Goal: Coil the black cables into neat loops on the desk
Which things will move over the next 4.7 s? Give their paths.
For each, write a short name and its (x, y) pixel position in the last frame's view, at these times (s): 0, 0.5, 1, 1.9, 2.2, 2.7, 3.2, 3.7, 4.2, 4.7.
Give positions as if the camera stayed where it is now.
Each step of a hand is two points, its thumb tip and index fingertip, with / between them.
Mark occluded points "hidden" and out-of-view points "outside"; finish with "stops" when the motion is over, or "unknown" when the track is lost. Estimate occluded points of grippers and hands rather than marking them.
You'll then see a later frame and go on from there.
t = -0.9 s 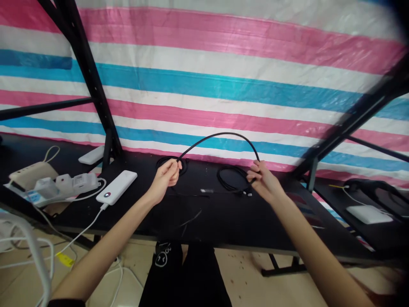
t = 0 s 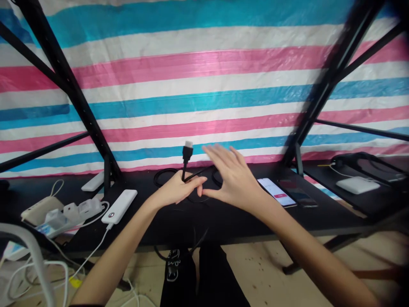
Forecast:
thick black HDMI cable: (194, 196) (204, 194) (206, 170) (215, 206) (220, 181) (222, 188) (233, 177) (242, 158) (222, 166) (222, 168)
left hand: (206, 178)/(201, 194) (209, 190)/(209, 185) (206, 190)/(206, 190) (206, 198)/(199, 183) (216, 227)/(207, 198) (187, 223)/(207, 219) (156, 222)/(132, 225) (181, 205)/(173, 210) (205, 237)/(195, 172) (178, 179)/(177, 146)
right hand: (204, 190)/(203, 155) (195, 174)/(184, 179) (241, 135)/(228, 136) (216, 180)/(233, 189) (241, 143)/(250, 166) (226, 154)/(233, 171) (251, 142)/(247, 148) (281, 106)/(265, 123) (260, 126)/(238, 137) (263, 138)/(232, 150)

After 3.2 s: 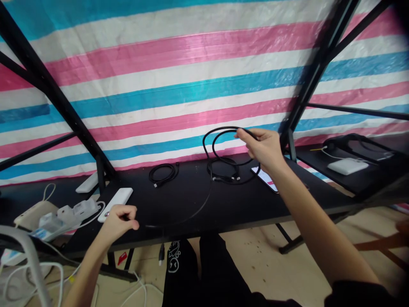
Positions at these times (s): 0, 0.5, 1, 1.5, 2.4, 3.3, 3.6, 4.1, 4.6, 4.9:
thick black HDMI cable: (220, 166) (227, 147) (207, 157) (200, 158) (204, 181) (193, 174) (190, 189) (197, 170) (189, 167) (208, 149)
left hand: (147, 217)/(123, 222) (174, 198)/(166, 204) (194, 228)/(184, 165) (156, 172)/(154, 138) (194, 156)/(185, 142) (172, 159)/(177, 162) (183, 164)/(189, 164) (209, 193)/(212, 188) (213, 202)/(212, 191) (181, 185)/(184, 192)
right hand: (236, 129)/(234, 137) (263, 88)/(248, 108) (241, 111)/(221, 125) (238, 122)/(212, 138) (198, 154)/(193, 160) (194, 157)/(197, 131) (187, 166)/(185, 170) (204, 143)/(203, 157) (198, 148)/(201, 158) (267, 119)/(256, 142)

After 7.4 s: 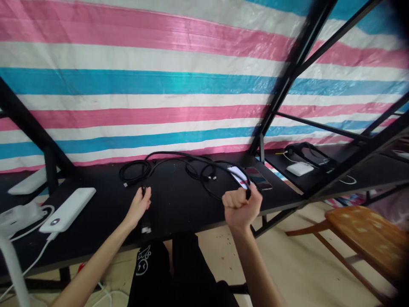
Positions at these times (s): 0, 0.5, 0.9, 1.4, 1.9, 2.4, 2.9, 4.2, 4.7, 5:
thick black HDMI cable: (198, 166) (169, 190) (152, 199) (155, 198) (168, 209) (200, 214) (216, 184) (123, 170) (171, 148) (165, 152)
right hand: (250, 185)/(246, 207) (169, 223)/(188, 225) (176, 218)/(182, 221) (180, 211)/(182, 190) (212, 195)/(211, 189) (262, 186)/(252, 190) (258, 125)/(247, 122) (137, 114)/(142, 119) (202, 101)/(203, 113) (198, 124)/(193, 118)

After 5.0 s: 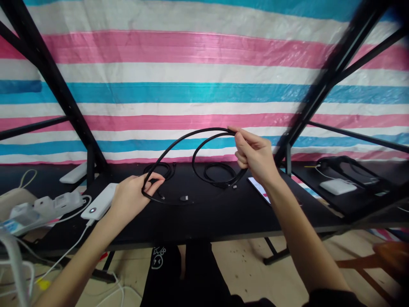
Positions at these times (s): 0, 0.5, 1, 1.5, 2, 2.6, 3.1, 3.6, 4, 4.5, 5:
thick black HDMI cable: (198, 158) (191, 183) (198, 178) (207, 165) (207, 168) (211, 212) (211, 203) (198, 195) (207, 190) (206, 197) (210, 199)
left hand: (162, 181)/(161, 180) (183, 154)/(189, 148) (166, 159)/(172, 154) (171, 166)/(171, 172) (196, 172)/(195, 181) (202, 203)/(210, 199) (194, 188)/(198, 202) (174, 184)/(181, 195) (198, 202)/(198, 200) (190, 198)/(188, 195) (192, 201)/(191, 195)
right hand: (236, 134)/(229, 127) (209, 165)/(212, 135) (219, 169)/(211, 172) (239, 161)/(243, 161) (220, 168)/(225, 170) (215, 212)/(215, 175) (232, 180)/(228, 186) (211, 202)/(207, 192) (225, 189)/(221, 187) (220, 205)/(216, 188) (229, 200)/(228, 194)

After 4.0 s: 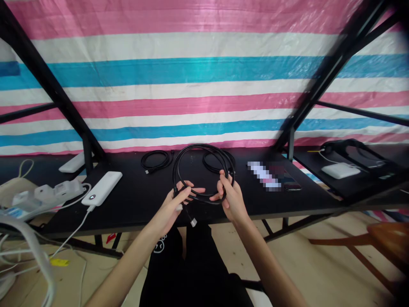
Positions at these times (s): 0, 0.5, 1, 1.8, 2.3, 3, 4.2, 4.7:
thick black HDMI cable: (202, 175) (200, 182) (204, 183) (198, 192) (209, 182) (224, 158) (218, 160) (219, 153)
left hand: (192, 186)/(193, 185) (183, 183)/(183, 180) (184, 185)/(186, 180) (176, 180)/(176, 188) (188, 168)/(186, 180) (211, 155)/(211, 156) (211, 157)/(206, 149) (214, 155)/(205, 147)
right hand: (221, 173)/(217, 172) (214, 189)/(212, 173) (223, 183)/(223, 178) (214, 193)/(213, 183) (224, 181)/(217, 175) (235, 153)/(234, 152) (225, 151)/(226, 147) (231, 147)/(229, 144)

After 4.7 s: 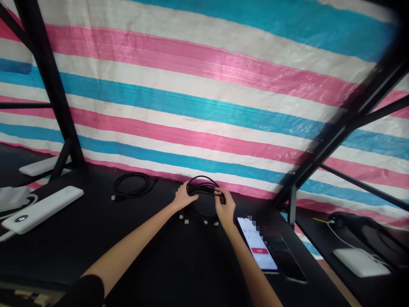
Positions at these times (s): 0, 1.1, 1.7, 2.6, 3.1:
thick black HDMI cable: (203, 196) (198, 206) stops
left hand: (197, 196)/(191, 183) (196, 195)/(189, 198) (199, 190)/(190, 198) (171, 193)/(164, 185) (137, 203)/(136, 203)
right hand: (217, 193)/(215, 188) (203, 230)/(215, 178) (209, 204)/(210, 202) (221, 205)/(229, 198) (161, 217)/(164, 212)

